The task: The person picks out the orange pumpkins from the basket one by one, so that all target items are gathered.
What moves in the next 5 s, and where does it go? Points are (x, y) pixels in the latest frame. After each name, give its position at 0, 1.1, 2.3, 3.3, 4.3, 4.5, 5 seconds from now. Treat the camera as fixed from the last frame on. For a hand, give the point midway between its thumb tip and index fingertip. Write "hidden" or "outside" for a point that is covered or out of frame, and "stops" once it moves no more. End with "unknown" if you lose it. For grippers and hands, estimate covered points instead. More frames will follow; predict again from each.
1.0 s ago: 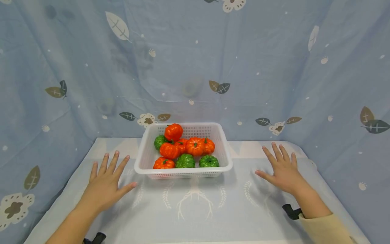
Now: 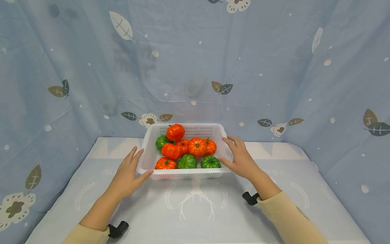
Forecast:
orange pumpkin: (197, 147) (197, 147) (197, 147) (217, 138) (244, 143) stops
right hand: (219, 149) (197, 143) (197, 145) (219, 136) (247, 142) (246, 143) unknown

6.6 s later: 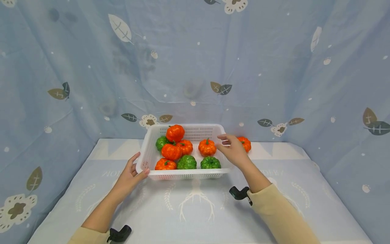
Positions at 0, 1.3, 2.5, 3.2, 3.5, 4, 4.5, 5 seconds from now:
orange pumpkin: (171, 152) (171, 152) (175, 141) (218, 129) (237, 131) (257, 139) (262, 144) (261, 146)
right hand: (215, 141) (173, 148) (177, 140) (220, 130) (240, 132) (259, 139) (265, 144) (263, 146)

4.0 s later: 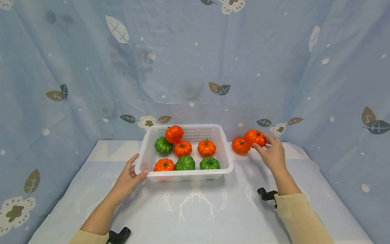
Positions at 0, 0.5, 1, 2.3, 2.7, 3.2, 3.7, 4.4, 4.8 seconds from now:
orange pumpkin: (255, 139) (260, 144) stops
right hand: (258, 140) (264, 144) (263, 146) (263, 147) (258, 144) (236, 142) (200, 145) (164, 157) (160, 160)

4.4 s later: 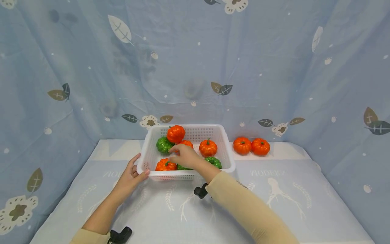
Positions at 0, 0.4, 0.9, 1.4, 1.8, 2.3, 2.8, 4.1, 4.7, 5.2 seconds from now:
orange pumpkin: (166, 166) (166, 166) (166, 165) (165, 163) (172, 152) (190, 139) (223, 133) (282, 146) (279, 148) (279, 149)
right hand: (166, 156) (162, 160) (161, 162) (162, 158) (170, 146) (191, 133) (224, 128) (286, 141) (282, 144) (281, 147)

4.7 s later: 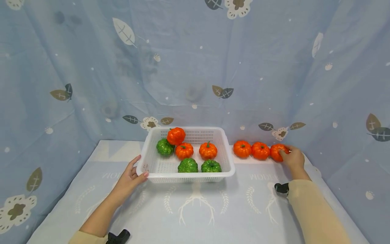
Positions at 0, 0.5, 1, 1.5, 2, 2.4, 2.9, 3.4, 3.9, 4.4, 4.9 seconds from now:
right hand: (282, 149) (282, 151) (282, 151) (284, 152) (282, 150) (273, 145) (251, 137) (222, 132) (207, 136) (204, 140) (201, 145)

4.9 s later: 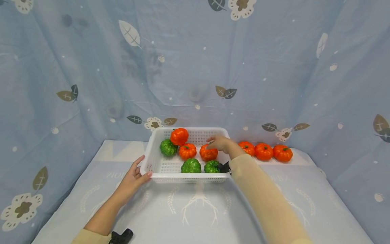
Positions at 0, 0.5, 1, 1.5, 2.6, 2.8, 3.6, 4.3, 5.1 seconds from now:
orange pumpkin: (208, 152) (206, 154) (205, 155) (207, 148) (241, 148) (248, 150) (251, 165) stops
right hand: (204, 145) (203, 149) (203, 151) (204, 143) (241, 141) (248, 144) (253, 161) stops

